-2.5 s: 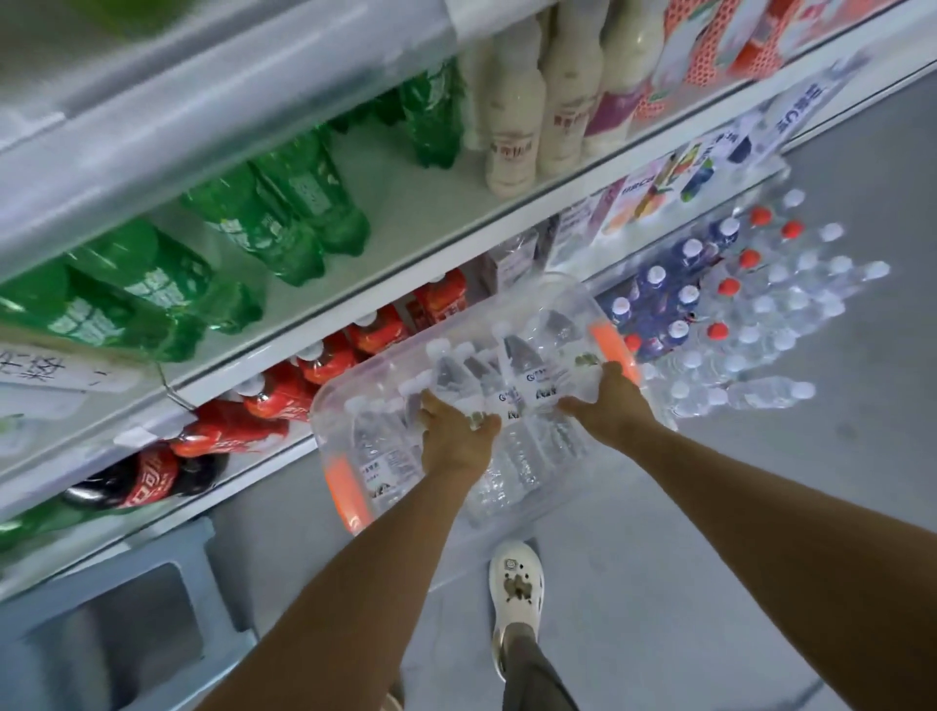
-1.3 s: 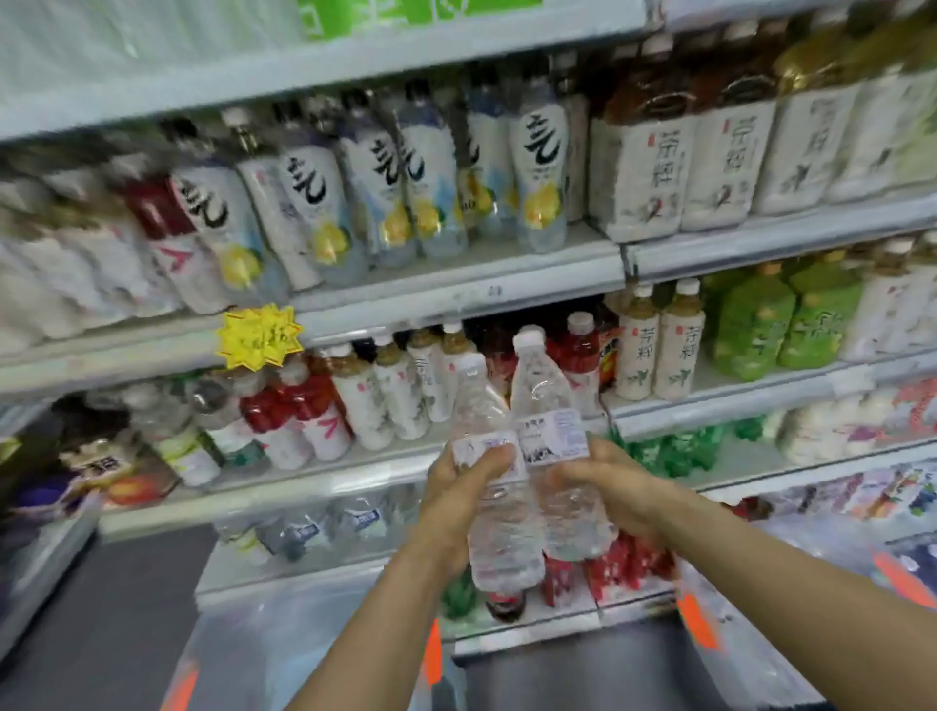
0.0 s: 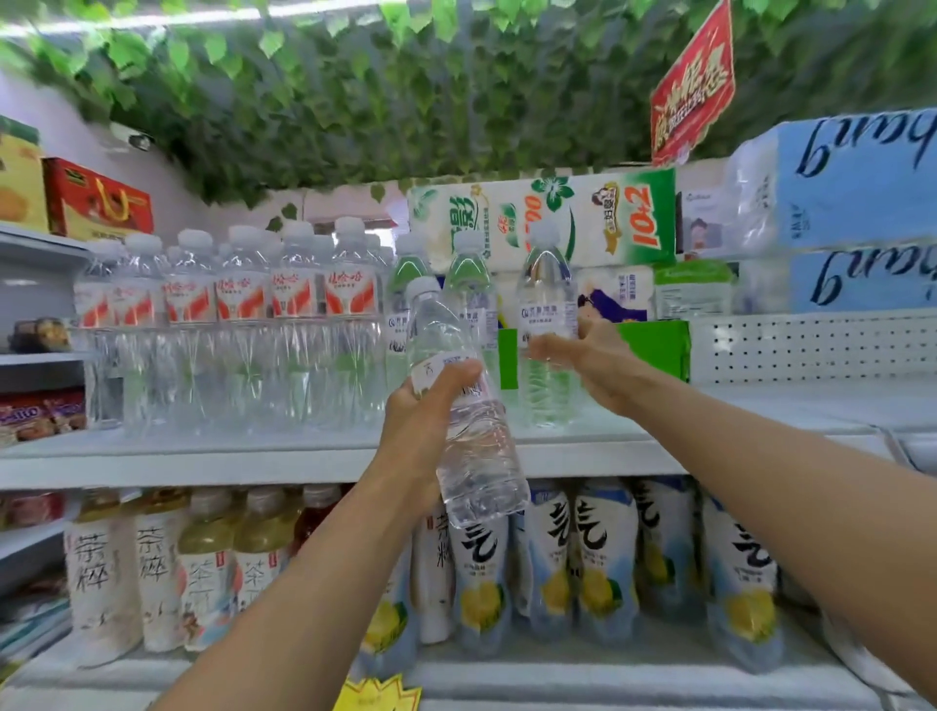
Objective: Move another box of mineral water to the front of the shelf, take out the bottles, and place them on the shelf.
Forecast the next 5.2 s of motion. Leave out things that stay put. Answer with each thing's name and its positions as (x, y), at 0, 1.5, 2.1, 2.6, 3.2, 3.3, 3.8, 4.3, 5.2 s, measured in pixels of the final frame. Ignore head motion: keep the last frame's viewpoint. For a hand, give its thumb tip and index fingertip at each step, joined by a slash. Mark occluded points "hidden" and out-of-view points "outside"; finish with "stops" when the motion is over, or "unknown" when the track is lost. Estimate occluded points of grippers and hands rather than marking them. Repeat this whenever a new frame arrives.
clear water bottle with white label: (546, 328) (524, 335) (516, 332) (510, 329) (510, 329) (510, 329) hidden hidden hidden
clear water bottle with white label: (461, 403) (481, 399) (556, 373) (566, 323) (541, 327) (540, 327) (527, 327) stops
left hand: (484, 369)/(474, 374) (511, 379)/(497, 374) (632, 410)/(563, 370) (520, 344)/(506, 329) (493, 397)/(443, 321) (492, 396)/(442, 322) (489, 396)/(442, 326) (492, 392)/(447, 325) outside
right hand: (524, 352)/(531, 335) (524, 302)/(527, 310) (532, 241)/(550, 254) (554, 199)/(556, 228) (512, 368)/(566, 332) (512, 376)/(564, 342) (504, 371)/(549, 339) (526, 379)/(572, 324) outside

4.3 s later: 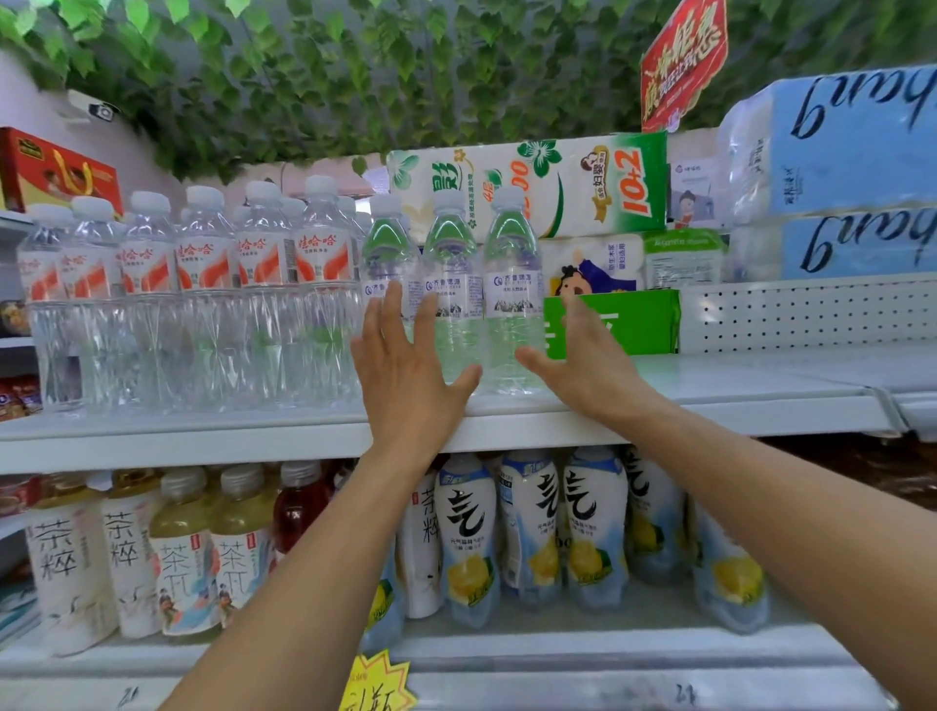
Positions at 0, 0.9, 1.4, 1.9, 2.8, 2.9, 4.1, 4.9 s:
clear water bottle with white label: hidden hidden hidden outside outside outside outside (606, 286)
clear water bottle with white label: hidden hidden hidden outside outside outside outside (545, 448)
left hand: (478, 362)/(428, 292) outside outside outside outside outside (758, 454)/(810, 560) (517, 292)/(550, 358)
right hand: (513, 348)/(561, 289) outside outside outside outside outside (824, 413)/(870, 483) (569, 191)/(590, 199)

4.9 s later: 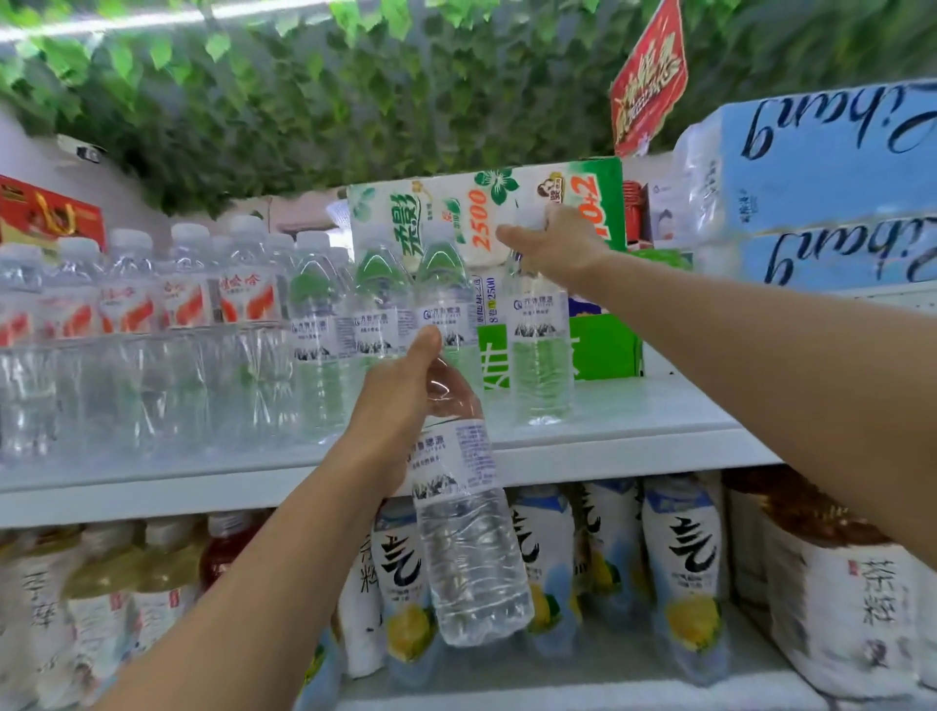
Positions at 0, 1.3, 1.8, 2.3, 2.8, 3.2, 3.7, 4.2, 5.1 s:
clear water bottle with white label: (539, 315) (504, 320) (508, 325) (508, 325) (508, 325) hidden hidden hidden hidden
clear water bottle with white label: (461, 491) (469, 496) (504, 415) (545, 305) (534, 318) (506, 318) stops
left hand: (432, 328)/(466, 395) (439, 333)/(459, 383) (477, 258)/(502, 309) (466, 340)/(414, 296) (477, 380)/(412, 316) (473, 379)/(420, 320) (474, 383)/(416, 319) (701, 656)/(664, 593) outside
right hand: (493, 222)/(521, 229) (472, 371)/(501, 354) (444, 459)/(467, 401) (507, 329)/(540, 295) (508, 385)/(549, 340) (486, 383)/(522, 346) (503, 385)/(538, 318) (771, 626)/(758, 571) outside

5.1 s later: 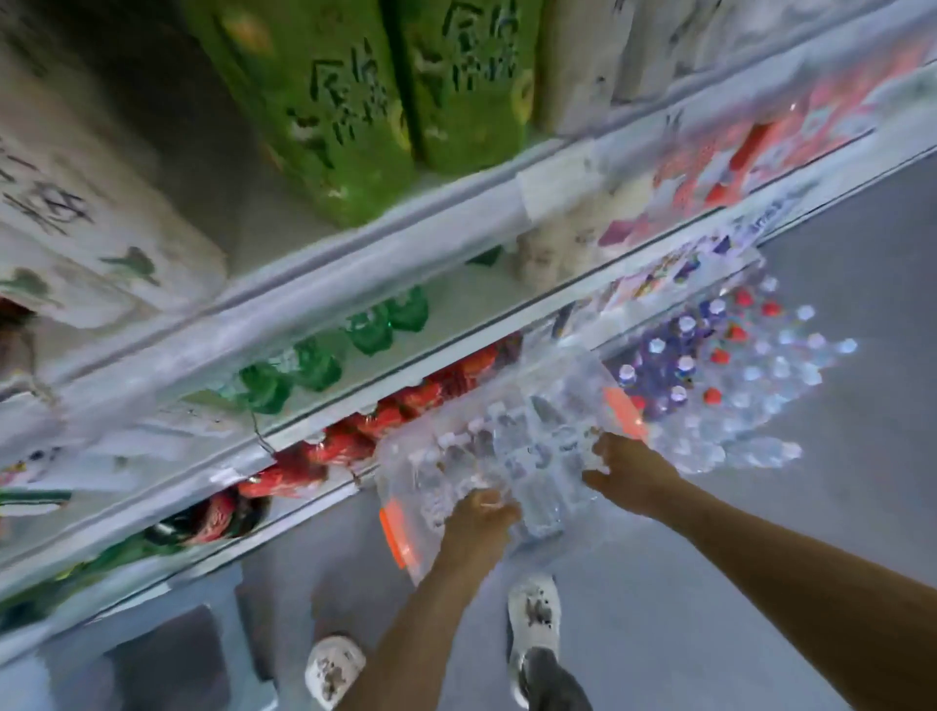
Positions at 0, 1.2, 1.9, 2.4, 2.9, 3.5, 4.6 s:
clear water bottle with white label: hidden (548, 470) (404, 535) hidden hidden hidden hidden
clear water bottle with white label: hidden (509, 486) (237, 645) hidden hidden hidden hidden
left hand: (528, 513)/(508, 512) (522, 496)/(509, 496) (362, 656)/(356, 535) unknown
right hand: (584, 467)/(595, 447) (526, 504)/(549, 494) (372, 589)/(403, 562) unknown

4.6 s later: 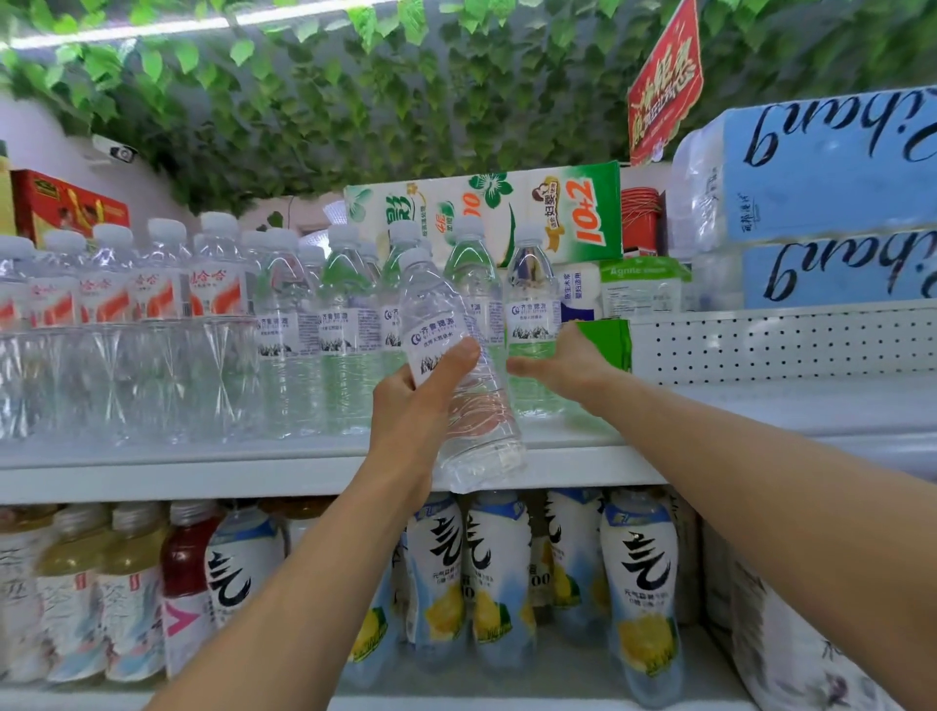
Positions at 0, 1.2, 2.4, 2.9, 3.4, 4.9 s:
clear water bottle with white label: (455, 367) (541, 318) (534, 317) (542, 297) stops
left hand: (473, 338)/(471, 351) (483, 269)/(477, 219) (492, 305)/(481, 232) (594, 475)/(574, 409) outside outside
right hand: (509, 362)/(547, 326) (497, 273)/(547, 244) (519, 376)/(558, 332) (696, 480)/(701, 420) outside unknown

